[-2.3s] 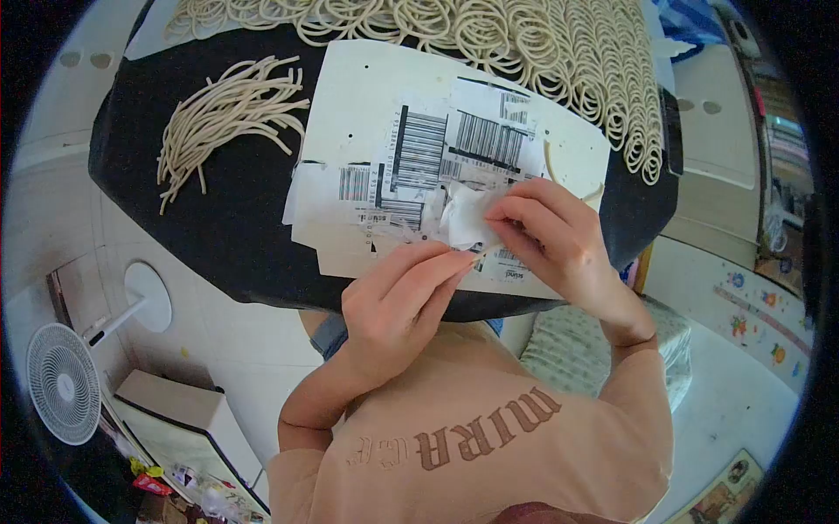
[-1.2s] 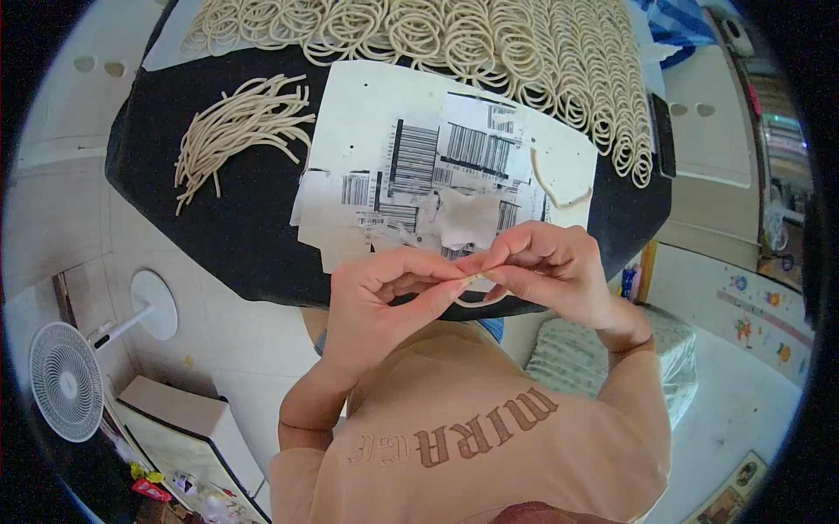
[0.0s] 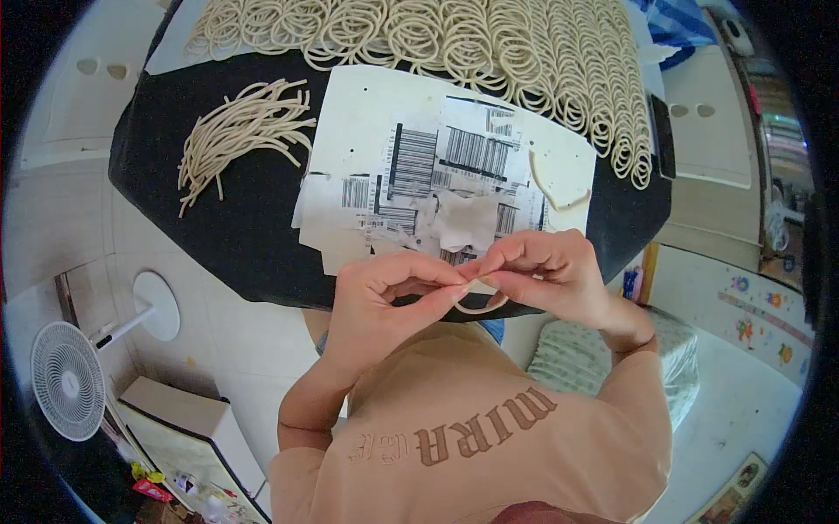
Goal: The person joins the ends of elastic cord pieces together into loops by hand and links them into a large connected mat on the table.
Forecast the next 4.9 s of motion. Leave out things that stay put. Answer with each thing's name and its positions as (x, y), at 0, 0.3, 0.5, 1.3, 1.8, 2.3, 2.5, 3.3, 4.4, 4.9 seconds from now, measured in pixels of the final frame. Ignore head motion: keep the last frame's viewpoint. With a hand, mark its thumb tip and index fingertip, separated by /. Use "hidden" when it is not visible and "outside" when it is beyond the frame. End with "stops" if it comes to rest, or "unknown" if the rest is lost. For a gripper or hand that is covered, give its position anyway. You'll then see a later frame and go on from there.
beige elastic cord piece: (480, 301) (480, 305) (480, 308) (514, 341) (459, 312) (565, 6) outside outside stops
left hand: (455, 291)/(459, 279) (454, 292)/(459, 280) (454, 295)/(460, 281) (482, 318)/(485, 305) (442, 278)/(448, 273) (186, 194)/(176, 193) (193, 185)/(184, 188) (185, 192)/(182, 198) (207, 203)/(204, 216) (210, 201)/(207, 209)
right hand: (494, 280)/(479, 266) (493, 283)/(478, 266) (493, 288)/(478, 269) (512, 305)/(499, 292) (497, 294)/(494, 282) (593, 5)/(585, 12) outside outside outside outside

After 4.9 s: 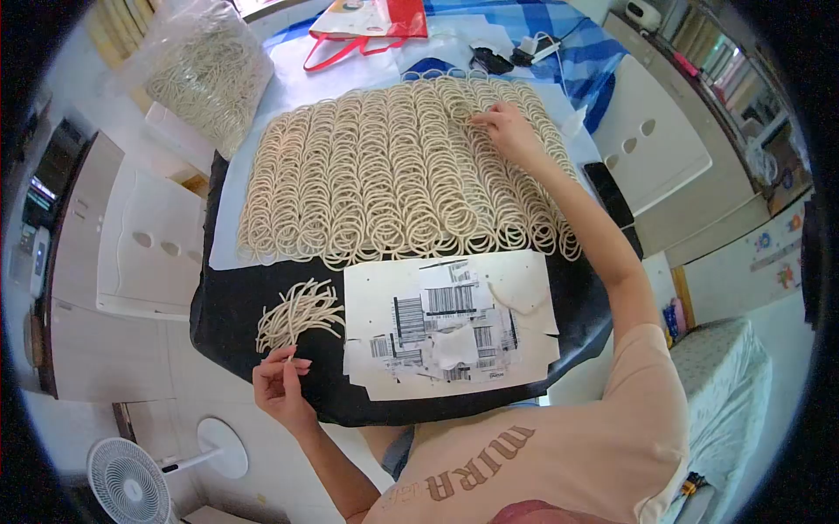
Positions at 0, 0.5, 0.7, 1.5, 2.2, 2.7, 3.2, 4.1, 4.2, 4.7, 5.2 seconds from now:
beige elastic cord piece: (296, 335) (297, 333) (297, 334) (317, 353) (316, 347) (307, 369) (481, 443) (485, 385) (483, 380) (484, 370) (471, 353)
left hand: (288, 361)/(287, 366) (288, 360)/(287, 363) (288, 360)/(287, 363) (273, 368)/(274, 372) (295, 361)/(293, 352) (297, 387)/(295, 378) (448, 437)/(442, 429) (452, 409)/(446, 398) (454, 405)/(449, 395) (460, 392)/(459, 386) (460, 378)/(455, 370)
right hand: (491, 126)/(475, 120) (489, 129)/(473, 123) (487, 129)/(474, 122) (457, 305)/(442, 295) (381, 357)/(367, 344) (366, 406)/(333, 393) (476, 438)/(435, 425) (511, 366)/(497, 363) (506, 367)/(493, 366) (495, 340)/(487, 334) (478, 343)/(470, 338)

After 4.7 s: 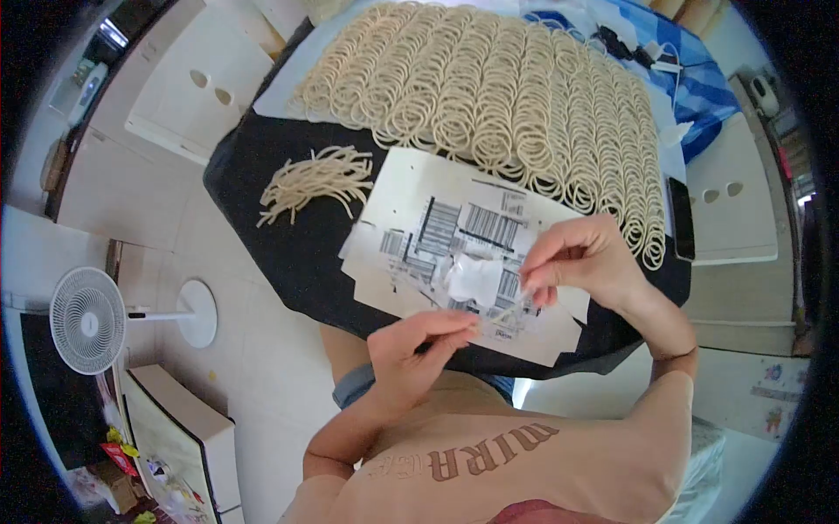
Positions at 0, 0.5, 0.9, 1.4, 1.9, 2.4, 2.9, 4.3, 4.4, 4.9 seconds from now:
beige elastic cord piece: (502, 314) (492, 289) (480, 291) (476, 295) (476, 297) (483, 313) (484, 312) (485, 313) (484, 315) (457, 357)
left hand: (461, 330)/(464, 321) (468, 314)/(467, 301) (463, 312)/(462, 300) (464, 314)/(462, 303) (460, 313)/(456, 300) (467, 316)/(468, 301) (466, 317)/(466, 302) (468, 314)/(462, 302) (466, 317)/(461, 305) (447, 331)/(444, 322)
right hand: (531, 281)/(526, 270) (505, 283)/(499, 273) (495, 283)/(493, 272) (497, 283)/(489, 270) (490, 288)/(487, 275) (498, 303)/(484, 291) (496, 303)/(483, 295) (496, 304)/(483, 299) (495, 307)/(480, 300) (467, 318)/(454, 306)

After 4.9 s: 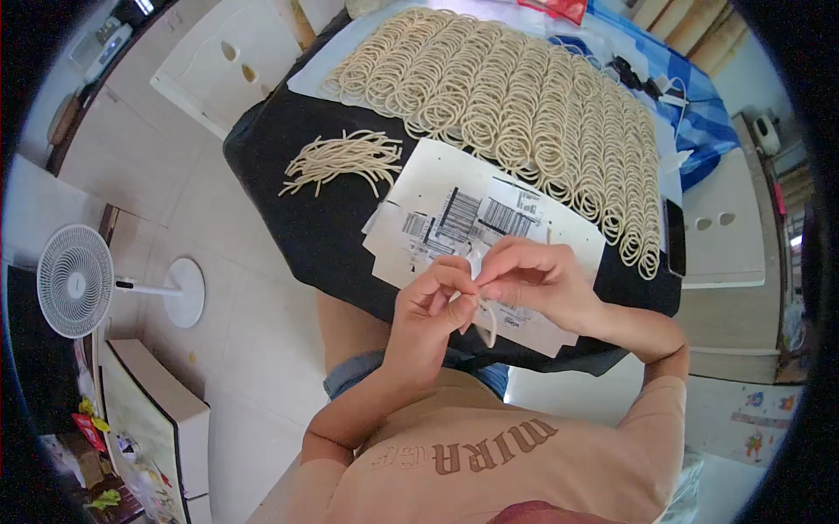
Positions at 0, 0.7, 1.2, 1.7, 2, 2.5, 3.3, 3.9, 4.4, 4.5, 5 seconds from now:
beige elastic cord piece: (485, 324) (500, 292) (595, 89) (589, 89) (600, 86) hidden hidden hidden hidden hidden hidden
beige elastic cord piece: hidden hidden hidden hidden hidden (472, 302) (518, 301) (495, 280) stops
left hand: (474, 301)/(471, 293) (489, 271)/(496, 255) (355, 198)/(367, 178) (374, 192)/(373, 175) (367, 192)/(362, 183) (461, 301)/(451, 266) (479, 295)/(481, 281) (471, 292)/(476, 276) (475, 299)/(478, 286) stops
right hand: (493, 291)/(482, 278) (525, 269)/(515, 263) (609, 91)/(609, 98) (600, 86)/(604, 90) (617, 103)/(615, 108) (527, 310)/(515, 244) (529, 274)/(521, 254) (509, 272)/(508, 262) stops

